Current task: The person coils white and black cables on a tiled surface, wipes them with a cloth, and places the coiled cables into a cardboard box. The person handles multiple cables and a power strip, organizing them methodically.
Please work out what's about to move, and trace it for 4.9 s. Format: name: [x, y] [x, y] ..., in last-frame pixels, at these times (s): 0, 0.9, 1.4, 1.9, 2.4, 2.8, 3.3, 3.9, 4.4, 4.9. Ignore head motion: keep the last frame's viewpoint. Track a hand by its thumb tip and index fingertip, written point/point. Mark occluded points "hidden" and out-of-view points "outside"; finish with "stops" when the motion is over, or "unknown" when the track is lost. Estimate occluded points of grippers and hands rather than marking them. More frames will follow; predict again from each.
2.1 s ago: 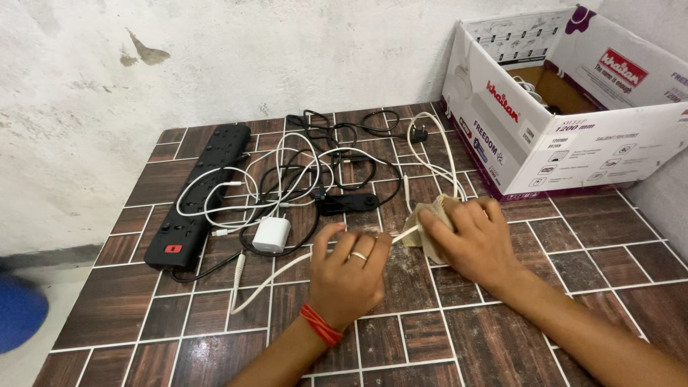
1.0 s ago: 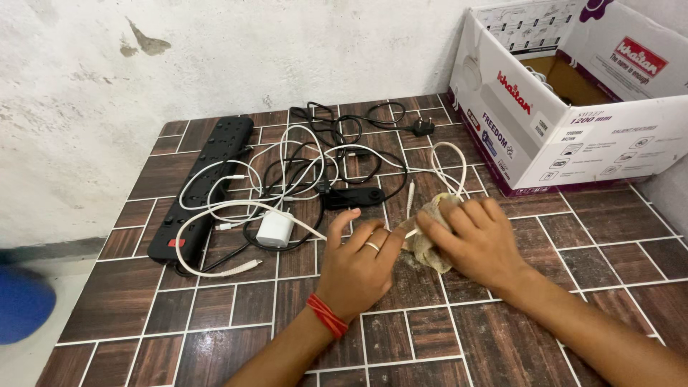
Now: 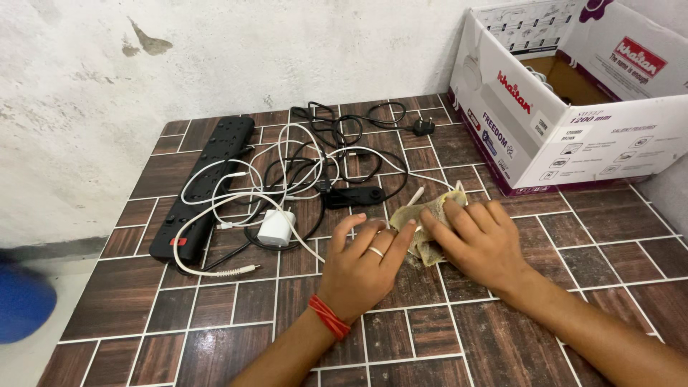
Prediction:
thick cream-white USB cable: [413, 229] [379, 171] [336, 206] [392, 216] [360, 186] [369, 175] [325, 178] [325, 167] [324, 166] [318, 168]
beige cloth: [430, 225] [458, 202] [439, 217] [466, 194] [477, 182] [457, 205] [439, 210] [441, 215] [436, 221] [450, 211]
left hand: [397, 242]/[412, 222] [354, 216]/[370, 188] [398, 238]/[404, 212] [373, 229]/[381, 220] [334, 214]/[339, 197] [408, 238]/[421, 207] [393, 240]/[404, 230] [389, 228]/[394, 230] [403, 239]/[405, 229] [395, 231]/[400, 213]
right hand: [431, 231]/[427, 211] [469, 187]/[475, 173] [430, 239]/[423, 217] [473, 176]/[477, 161] [490, 165]/[496, 153] [445, 222]/[449, 198] [443, 207]/[438, 184] [452, 192]/[447, 183] [444, 231]/[435, 206] [454, 207]/[446, 193]

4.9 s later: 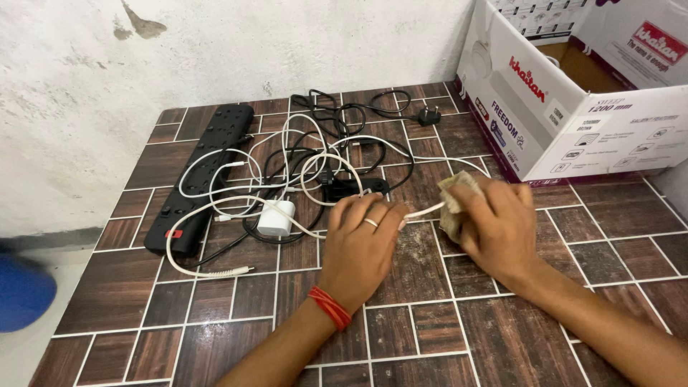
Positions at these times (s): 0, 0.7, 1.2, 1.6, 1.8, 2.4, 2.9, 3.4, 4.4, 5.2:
thick cream-white USB cable: [320, 159] [303, 189] [314, 216] [306, 217] [306, 216] [304, 223] [294, 229] [296, 230] [299, 237] [308, 235]
beige cloth: [457, 204] [442, 207] [437, 209] [450, 200] [435, 209] [469, 196] [520, 212] [560, 222] stops
left hand: [399, 225]/[405, 206] [381, 225]/[394, 204] [390, 236]/[408, 219] [388, 232]/[403, 216] [389, 233]/[403, 218] [371, 222]/[382, 211] [348, 202]/[356, 196] [347, 201]/[357, 195] [405, 231]/[408, 199] [400, 250]/[415, 223]
right hand: [460, 200]/[452, 186] [434, 238]/[422, 210] [434, 231]/[430, 203] [459, 199]/[452, 177] [443, 236]/[416, 213] [500, 186]/[500, 163] [543, 187]/[545, 178] [443, 229]/[431, 190] [455, 231]/[433, 226] [459, 208]/[448, 192]

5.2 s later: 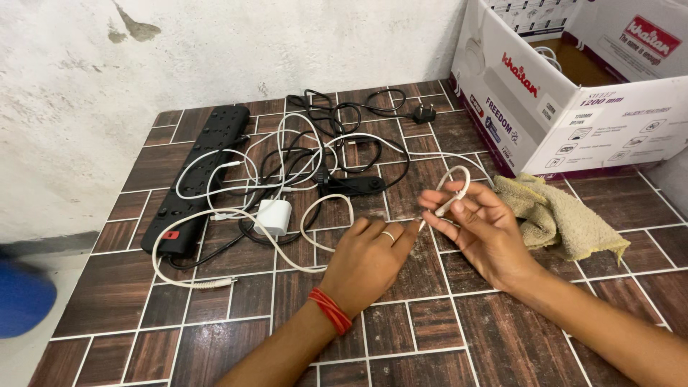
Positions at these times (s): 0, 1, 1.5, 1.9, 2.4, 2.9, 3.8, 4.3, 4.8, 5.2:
thick cream-white USB cable: [304, 234] [319, 228] [322, 226] [320, 224] [341, 182] [351, 211] [354, 230] [412, 215] [411, 237] [414, 229]
left hand: [397, 247]/[411, 220] [426, 258]/[414, 218] [429, 263]/[405, 250] [380, 216]/[390, 193] [383, 232]/[406, 193] [399, 250]/[421, 214] [424, 268]/[442, 253] [409, 242]/[422, 231] [399, 226]/[413, 214] [403, 230]/[412, 229]
right hand: [455, 204]/[444, 188] [426, 243]/[408, 236] [434, 248]/[437, 267] [475, 195]/[479, 221] [487, 174]/[478, 191] [484, 182]/[472, 191] [437, 216]/[435, 204] [424, 236]/[416, 227] [426, 257]/[412, 252] [435, 236]/[417, 249]

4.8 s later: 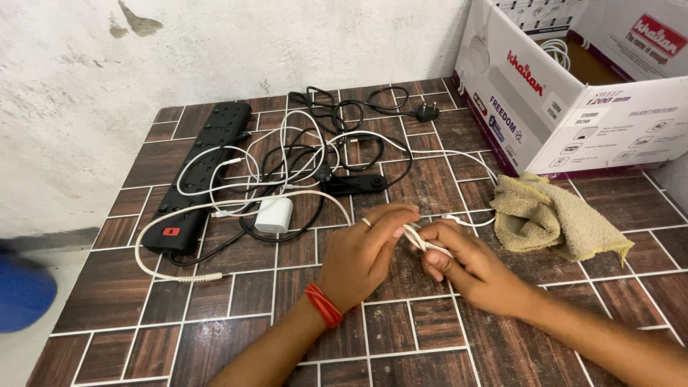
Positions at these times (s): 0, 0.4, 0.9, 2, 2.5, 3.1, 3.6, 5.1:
thick cream-white USB cable: [413, 236] [415, 229] [413, 229] [418, 250] [411, 239] [410, 242] [433, 203] [445, 201]
left hand: [401, 226]/[414, 214] [404, 230]/[414, 229] [404, 229]/[412, 208] [410, 232]/[411, 224] [412, 235]/[408, 208] [383, 205]/[389, 208] [381, 205]/[385, 187] [411, 255]/[431, 222]
right hand: [428, 257]/[413, 252] [436, 236]/[419, 248] [431, 238]/[412, 243] [434, 229]/[409, 244] [432, 230]/[417, 244] [430, 243]/[418, 257] [463, 191]/[450, 207] [457, 206]/[442, 204]

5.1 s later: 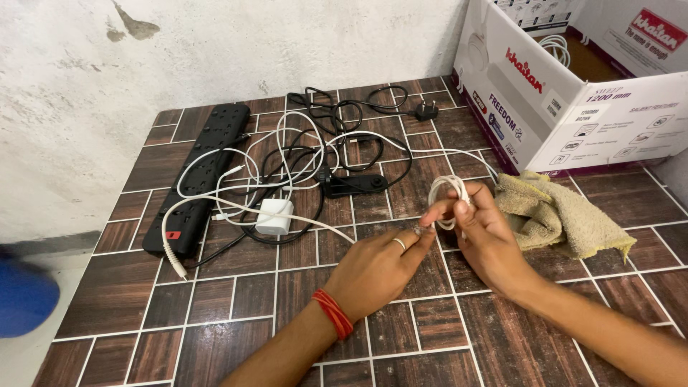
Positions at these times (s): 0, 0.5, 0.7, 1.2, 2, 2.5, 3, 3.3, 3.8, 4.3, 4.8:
thick cream-white USB cable: [445, 200] [441, 208] [433, 219] [420, 251] [426, 228] [456, 196] [457, 199] [452, 202] [444, 215] [428, 223] [431, 245]
left hand: [412, 254]/[431, 222] [424, 268]/[443, 250] [425, 262]/[432, 254] [434, 265]/[423, 229] [399, 220]/[405, 218] [386, 246]/[403, 210] [401, 264]/[424, 224] [413, 260]/[426, 233] [423, 266]/[432, 246] [441, 284]/[431, 266] [432, 263]/[423, 232]
right hand: [457, 205]/[441, 203] [445, 223]/[434, 214] [433, 229]/[424, 227] [433, 238]/[416, 249] [456, 217]/[445, 238] [490, 175]/[476, 187] [490, 179]/[468, 183] [476, 193]/[448, 192] [442, 229]/[435, 210] [431, 235]/[419, 222] [446, 251]/[418, 250]

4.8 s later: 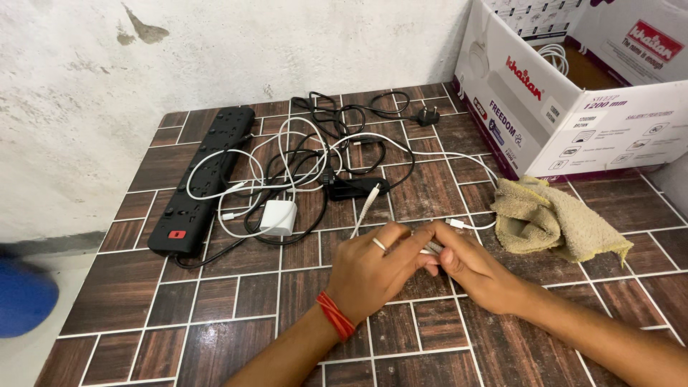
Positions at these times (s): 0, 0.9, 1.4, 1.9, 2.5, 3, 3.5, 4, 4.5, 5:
thick cream-white USB cable: [432, 247] [427, 242] [458, 212] [465, 201] [466, 197] [455, 202] [438, 216] [418, 230] [411, 230] [397, 217]
left hand: [433, 265]/[425, 235] [407, 228]/[404, 235] [397, 221]/[399, 204] [399, 248]/[412, 210] [427, 278]/[451, 258] [402, 303]/[465, 272] [435, 282]/[450, 274] [431, 260]/[425, 252] [430, 251]/[398, 218] [411, 237]/[391, 197]
right hand: [447, 253]/[419, 253] [449, 231]/[432, 256] [489, 182]/[461, 204] [500, 175]/[472, 190] [500, 181]/[476, 182] [475, 192]/[447, 193] [458, 225]/[428, 212] [428, 266]/[413, 219] [418, 267]/[421, 258] [421, 255]/[404, 229]

